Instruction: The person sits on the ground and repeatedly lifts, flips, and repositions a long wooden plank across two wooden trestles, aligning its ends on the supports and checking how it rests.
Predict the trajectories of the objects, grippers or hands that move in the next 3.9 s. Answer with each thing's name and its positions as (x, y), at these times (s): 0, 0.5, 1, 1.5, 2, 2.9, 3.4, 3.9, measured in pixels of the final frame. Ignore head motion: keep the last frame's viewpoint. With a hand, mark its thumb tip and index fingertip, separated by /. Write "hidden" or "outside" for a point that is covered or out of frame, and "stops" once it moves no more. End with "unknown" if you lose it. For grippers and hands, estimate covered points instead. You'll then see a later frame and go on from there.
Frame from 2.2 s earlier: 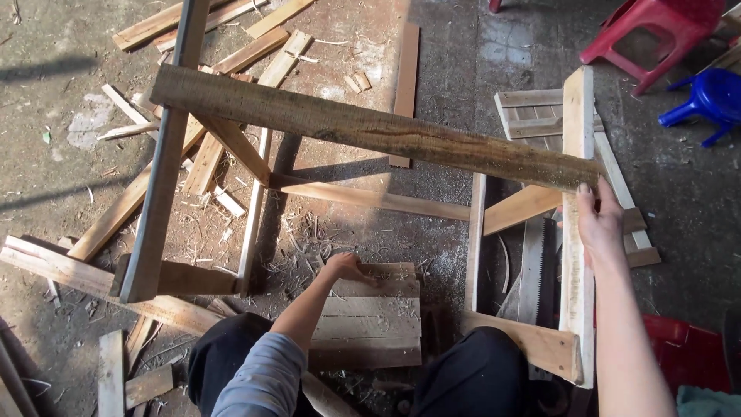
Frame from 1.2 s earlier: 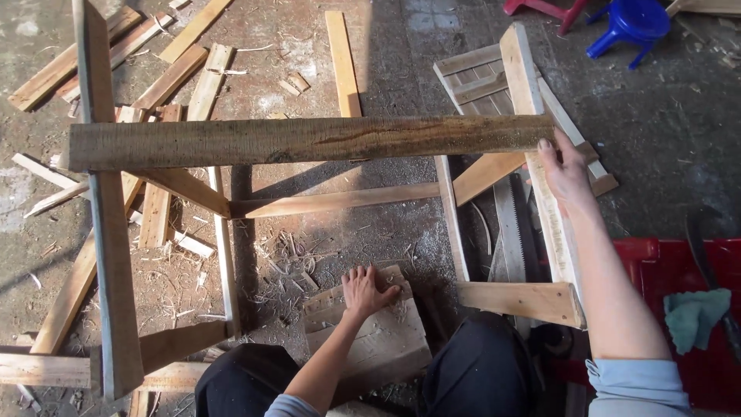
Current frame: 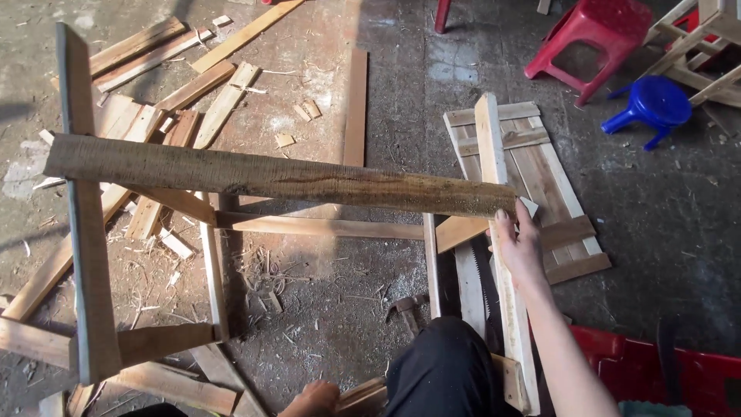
long rough wooden plank: (281, 181) (311, 179) (318, 156) (306, 155) (299, 176) hidden hidden (192, 209)
low wooden slat stool: (361, 400) outside stops
wooden trestle frame with dark rail: (133, 237) (133, 237) (135, 252) (136, 245) (150, 236) hidden hidden (108, 267)
wooden trestle frame with pale rail: (486, 255) (490, 260) (489, 252) (487, 254) (478, 251) (487, 248) (487, 248) (501, 252)
left hand: (350, 415)/(343, 396) (239, 353)/(183, 315) (112, 327)/(94, 279) (82, 352)/(73, 305) (128, 218)/(63, 165) unknown
right hand: (502, 221)/(509, 203) (507, 213)/(511, 198) (512, 202)/(511, 190) (504, 199)/(506, 191) (499, 204)/(505, 194) (580, 345)/(574, 333) (573, 399)/(553, 379) (529, 333)/(553, 291)

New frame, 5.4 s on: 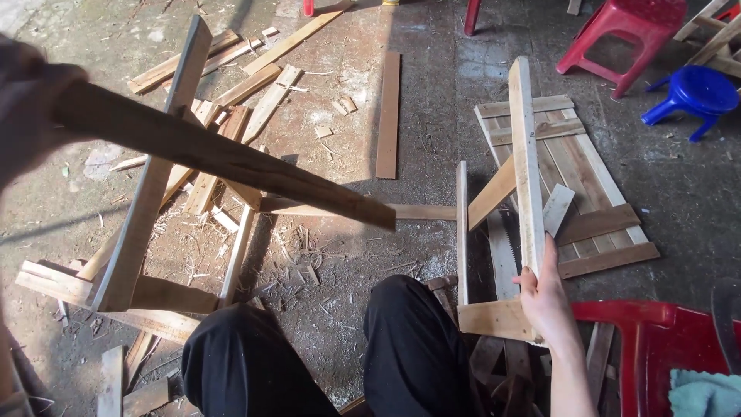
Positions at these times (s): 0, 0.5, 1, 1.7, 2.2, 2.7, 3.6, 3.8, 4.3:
long rough wooden plank: (226, 160) (305, 128) (316, 148) (331, 147) (333, 146) (343, 141) (332, 155) (327, 161) (339, 103)
wooden trestle frame with dark rail: (174, 208) (174, 208) (182, 200) (190, 199) (185, 201) (186, 202) (187, 192) (196, 188) (194, 178)
wooden trestle frame with pale rail: (507, 214) (503, 209) (504, 212) (509, 210) (509, 212) (505, 207) (509, 218) (508, 225) (511, 231)
left hand: (129, 137)/(132, 79) (177, 164)/(150, 129) (219, 175)/(196, 139) (163, 164)/(144, 147) (162, 155)/(140, 154) (146, 145)/(141, 160) (145, 157)/(150, 159) (148, 166)/(151, 161) (168, 100)/(171, 102)
right hand: (527, 273)/(548, 234) (522, 266)/(541, 228) (512, 167)/(522, 165) (542, 158)/(548, 153) (539, 154)/(537, 156) (532, 151)/(531, 155) (542, 174)/(553, 171) (540, 184)/(548, 178) (542, 130)/(539, 127)

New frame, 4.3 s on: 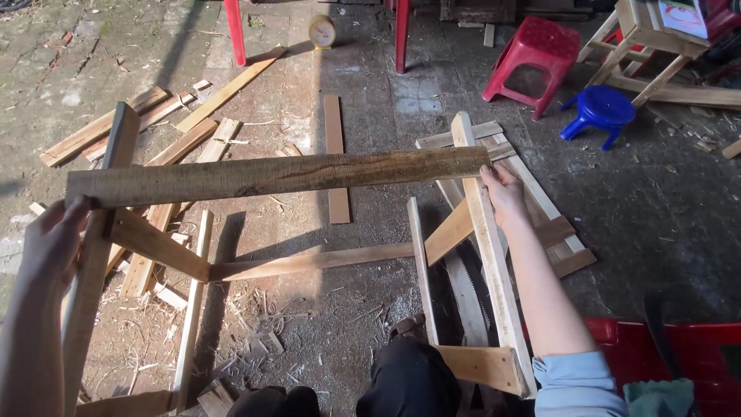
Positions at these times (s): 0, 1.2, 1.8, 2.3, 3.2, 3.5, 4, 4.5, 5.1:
long rough wooden plank: (281, 174) (314, 179) (317, 181) (310, 184) (282, 176) (282, 175) (279, 178) (289, 181) (303, 178)
wooden trestle frame with dark rail: (127, 278) (140, 294) (140, 295) (133, 300) (127, 285) (125, 281) (129, 285) (132, 293) (135, 296)
wooden trestle frame with pale rail: (472, 261) (463, 242) (467, 246) (463, 250) stops
left hand: (84, 200)/(89, 199) (128, 226)/(111, 194) (124, 222)/(111, 198) (98, 204)/(108, 198) (80, 192)/(86, 194) (82, 195)/(91, 191) (81, 197)/(89, 195) (137, 224)/(66, 180) (116, 216)/(91, 180)
right hand: (483, 170)/(480, 167) (472, 193)/(490, 162) (477, 193)/(496, 163) (469, 198)/(482, 172) (468, 190)/(479, 165) (472, 193)/(476, 166) (481, 186)/(480, 167) (454, 191)/(472, 165) (476, 190)/(482, 170)

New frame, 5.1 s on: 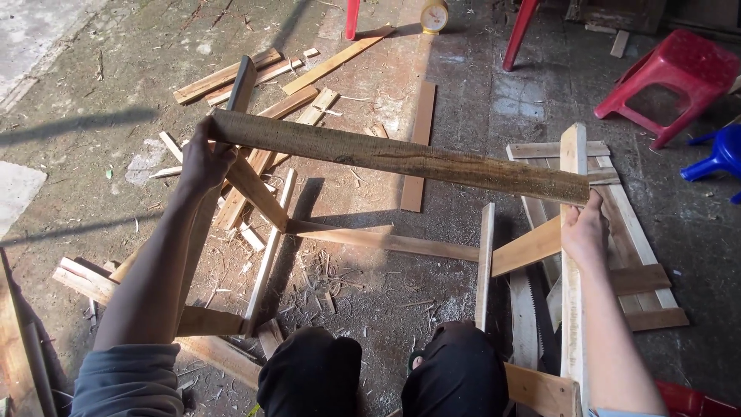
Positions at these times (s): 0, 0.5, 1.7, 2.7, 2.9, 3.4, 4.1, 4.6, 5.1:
long rough wooden plank: (398, 156) (403, 162) (379, 154) (381, 150) (383, 150) (380, 152) (381, 152) (390, 154) (395, 154)
wooden trestle frame with dark rail: (229, 226) (231, 234) (220, 215) (222, 212) (222, 210) (224, 212) (222, 212) (230, 222) (235, 221)
left hand: (230, 153)/(220, 117) (226, 155)/(222, 123) (217, 133)/(213, 123) (215, 130)/(211, 122) (216, 130)/(211, 122) (217, 130)/(213, 122) (214, 134)/(210, 124) (220, 130)/(224, 135) (231, 126)/(229, 124)
right hand: (577, 212)/(589, 192) (579, 215)/(592, 197) (585, 207)/(586, 193) (592, 198)/(582, 191) (566, 213)/(599, 176) (575, 214)/(598, 183) (572, 211)/(591, 188) stops

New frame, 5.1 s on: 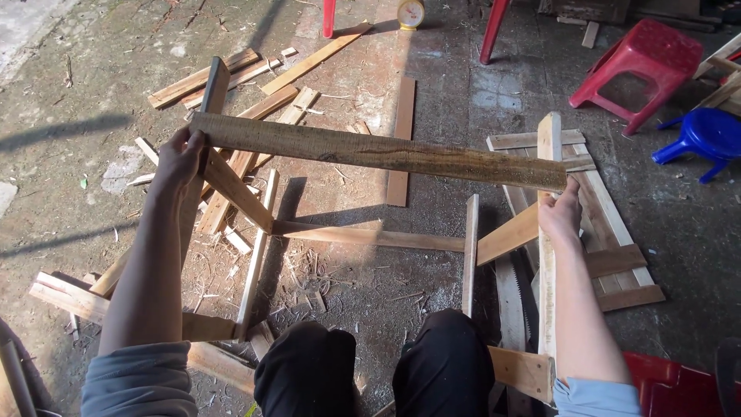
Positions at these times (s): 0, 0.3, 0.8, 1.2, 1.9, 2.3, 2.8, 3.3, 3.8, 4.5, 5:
long rough wooden plank: (377, 152) (378, 153) (354, 147) (365, 144) (401, 148) (391, 155) (391, 159) (383, 150) (389, 157) (394, 153) (383, 149)
wooden trestle frame with dark rail: (218, 226) (219, 225) (203, 211) (203, 211) (203, 211) (203, 211) (203, 211) (203, 211) (238, 230) (243, 222) (237, 211)
wooden trestle frame with pale rail: (521, 261) (525, 262) (528, 266) (531, 263) (535, 257) stops
small dark hand tool: hidden hidden hidden hidden hidden hidden (532, 247) (576, 132) (488, 148) (236, 121) (498, 151)
left hand: (209, 130)/(207, 127) (208, 133)/(199, 127) (303, 127)/(268, 91) (406, 154)/(394, 126) (410, 156)/(397, 128) (411, 163)/(400, 139) (411, 167)/(400, 141) (410, 159)/(399, 131) (229, 139)/(198, 120) (222, 130)/(223, 139) (222, 130)/(218, 139)
right hand: (552, 200)/(566, 179) (552, 201)/(568, 181) (552, 199)/(570, 174) (546, 196)/(568, 169) (529, 280)/(523, 272) (525, 265)/(522, 265) (533, 254)/(536, 251) (578, 176)/(589, 157) (489, 180)/(494, 163) (255, 154)/(252, 130) (482, 165)/(492, 145)

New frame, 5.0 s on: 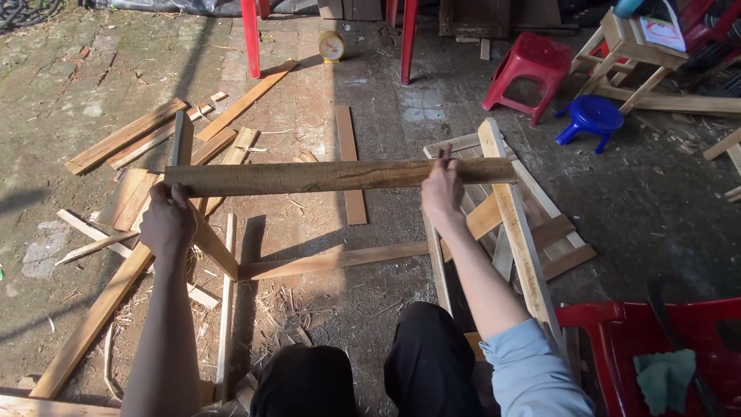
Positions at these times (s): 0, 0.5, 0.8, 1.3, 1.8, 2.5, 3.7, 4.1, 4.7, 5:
small dark hand tool: (445, 158) (474, 160) (379, 169) (452, 167) (454, 163) (364, 166) (330, 151) (288, 166) (394, 153) (495, 157)
left hand: (177, 185)/(173, 195) (169, 186)/(166, 196) (170, 186)/(166, 194) (167, 188)/(164, 198) (162, 190)/(161, 200) (168, 189)/(167, 200) (176, 184)/(174, 191) (179, 185)/(176, 193) (171, 188)/(168, 195) (167, 186)/(166, 195)
right hand: (435, 172)/(438, 154) (476, 176)/(477, 138) (378, 198)/(374, 169) (445, 190)/(448, 156) (447, 190)/(450, 159) (360, 186)/(361, 149) (333, 177)/(327, 154) (301, 202)/(291, 175) (394, 183)/(387, 149) (494, 185)/(496, 159)

